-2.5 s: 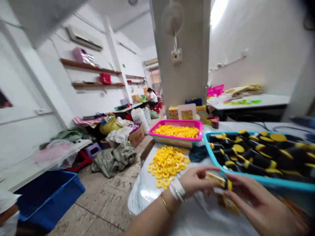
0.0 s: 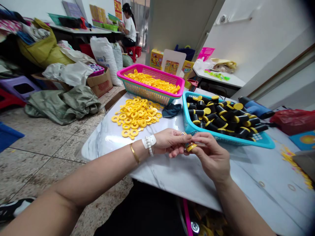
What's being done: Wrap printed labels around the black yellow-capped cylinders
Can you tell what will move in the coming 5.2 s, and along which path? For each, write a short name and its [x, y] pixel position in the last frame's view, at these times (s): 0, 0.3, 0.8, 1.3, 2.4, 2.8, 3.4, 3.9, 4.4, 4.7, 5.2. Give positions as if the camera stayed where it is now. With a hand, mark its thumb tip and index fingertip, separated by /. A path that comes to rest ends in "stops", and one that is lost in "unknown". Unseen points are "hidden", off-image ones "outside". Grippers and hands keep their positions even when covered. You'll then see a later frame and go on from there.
black cylinder with yellow cap: [190, 146] [187, 146] [227, 203] hidden hidden hidden hidden hidden hidden hidden hidden
yellow printed label sleeve: [188, 144] [186, 145] [225, 201] hidden hidden hidden hidden hidden hidden hidden hidden
yellow printed label sleeve: [184, 148] [184, 148] [184, 148] [184, 148] [196, 140] [196, 137] [194, 138] [188, 133] [183, 125] [184, 126] [182, 122]
left hand: [196, 136]/[190, 147] [194, 133]/[187, 149] [188, 139]/[181, 138] [179, 142]/[180, 143] [192, 132]/[183, 139] [196, 131]/[187, 140] [198, 133]/[191, 138] [192, 132]/[189, 133] [184, 122]/[180, 124] [184, 122]/[183, 125] [180, 119]/[178, 120]
right hand: [193, 148]/[193, 142] [191, 150]/[192, 146] [230, 200]/[229, 200] [215, 170]/[210, 165] [199, 136]/[197, 145] [202, 135]/[195, 141] [198, 138]/[191, 140] [209, 112]/[208, 109] [208, 111]/[206, 105] [205, 111]/[201, 108] [203, 113]/[202, 107]

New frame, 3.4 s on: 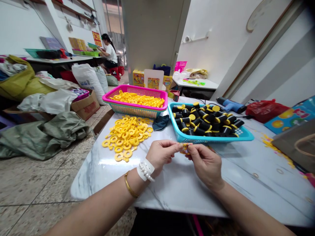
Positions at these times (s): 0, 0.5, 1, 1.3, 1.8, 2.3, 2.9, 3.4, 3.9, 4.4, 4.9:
yellow printed label sleeve: [186, 148] [180, 144] [174, 138] [175, 139] [173, 135] [170, 136] [171, 139] [172, 138] [172, 139] [173, 139] [175, 139]
black cylinder with yellow cap: hidden hidden hidden hidden [194, 118] [184, 134] [182, 140] stops
left hand: [187, 145]/[184, 149] [183, 144]/[181, 144] [173, 136]/[171, 138] [174, 136]/[173, 138] [170, 133]/[168, 134] [170, 132]/[167, 135] [171, 133]/[169, 137] [171, 133]/[169, 137] [173, 133]/[171, 137] [173, 134]/[170, 138] [175, 134]/[174, 140]
right hand: [189, 148]/[185, 151] [194, 120]/[193, 117] [193, 118]/[190, 113] [191, 118]/[187, 116] [189, 122]/[187, 116] [184, 140]/[178, 129] [185, 144]/[175, 132] [187, 146]/[180, 136] [185, 144]/[179, 133] [183, 146]/[176, 135] [186, 144]/[179, 136]

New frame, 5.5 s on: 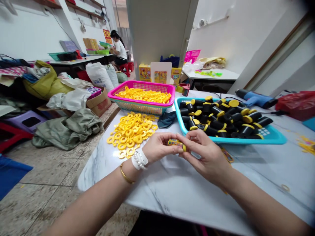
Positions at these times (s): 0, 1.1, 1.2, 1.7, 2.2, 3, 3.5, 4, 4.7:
yellow printed label sleeve: [174, 144] [175, 141] [176, 143] [176, 141] [180, 149] [179, 152] [179, 153] [182, 155] [175, 144]
black cylinder with yellow cap: [179, 146] [178, 141] [179, 143] [179, 142] [181, 150] [181, 153] [181, 154] [183, 157] [178, 146]
left hand: [187, 152]/[186, 145] [183, 143]/[181, 142] [187, 148]/[185, 145] [185, 144]/[184, 140] [182, 143]/[179, 149] [182, 137]/[180, 153] [182, 137]/[181, 152] [185, 143]/[185, 155] [184, 142]/[180, 145]
right hand: [184, 151]/[174, 138] [183, 149]/[185, 143] [182, 148]/[183, 144] [182, 149]/[182, 141] [183, 156]/[185, 146] [186, 152]/[184, 148] [186, 153]/[184, 149] [187, 156]/[184, 156] unknown

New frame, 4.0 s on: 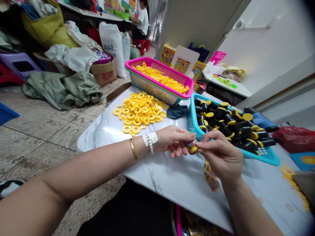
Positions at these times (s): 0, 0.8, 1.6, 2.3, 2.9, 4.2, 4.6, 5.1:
yellow printed label sleeve: [192, 146] [189, 134] [205, 203] hidden hidden hidden hidden hidden
black cylinder with yellow cap: [193, 148] [192, 136] [206, 206] hidden hidden hidden hidden hidden
yellow printed label sleeve: hidden hidden hidden hidden [196, 155] [199, 132] [197, 131] [184, 123]
left hand: [203, 135]/[193, 147] [203, 134]/[191, 137] [217, 185]/[206, 179] [199, 155]/[195, 157] [198, 156]/[191, 155] [201, 134]/[196, 135] [199, 129]/[191, 132] [185, 120]/[182, 122]

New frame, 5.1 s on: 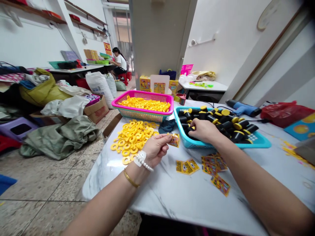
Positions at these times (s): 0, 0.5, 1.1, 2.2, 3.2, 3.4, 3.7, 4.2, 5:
black cylinder with yellow cap: [193, 128] [183, 140] [182, 138] [181, 138] [184, 137] [183, 141] [179, 145] [176, 143] [178, 141]
left hand: [173, 136]/[172, 138] [171, 136]/[170, 137] [173, 134]/[169, 139] [170, 133]/[167, 140] [172, 131]/[170, 133] [182, 142]/[177, 134] [187, 149]/[181, 147] [182, 140]/[178, 142] [183, 141]/[179, 138]
right hand: [191, 131]/[192, 126] [185, 141]/[183, 134] [184, 140]/[181, 134] [183, 141]/[181, 136] [185, 142]/[186, 135] [184, 146]/[182, 136] [185, 149]/[181, 135] [184, 148]/[181, 142] [184, 145]/[183, 137]

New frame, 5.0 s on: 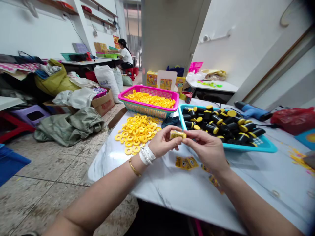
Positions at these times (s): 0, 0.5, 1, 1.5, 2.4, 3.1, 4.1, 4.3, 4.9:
yellow printed label sleeve: [177, 136] [180, 136] [235, 226] hidden hidden hidden hidden hidden hidden
black cylinder with yellow cap: [179, 136] [182, 136] [237, 228] hidden hidden hidden hidden hidden hidden
yellow printed label sleeve: [179, 162] [179, 162] [181, 161] [186, 150] [189, 144] [184, 144] [188, 141] stops
left hand: [184, 136]/[181, 133] [182, 134]/[179, 139] [187, 160]/[183, 154] [182, 150]/[181, 151] [183, 133]/[179, 139] [187, 146]/[179, 150] [189, 144]/[187, 142] stops
right hand: [184, 139]/[184, 132] [184, 140]/[183, 134] outside [199, 145]/[196, 143] [198, 148]/[193, 142] [190, 143]/[189, 151] [192, 142]/[189, 149] [193, 142]/[189, 146] [191, 143]/[189, 152]

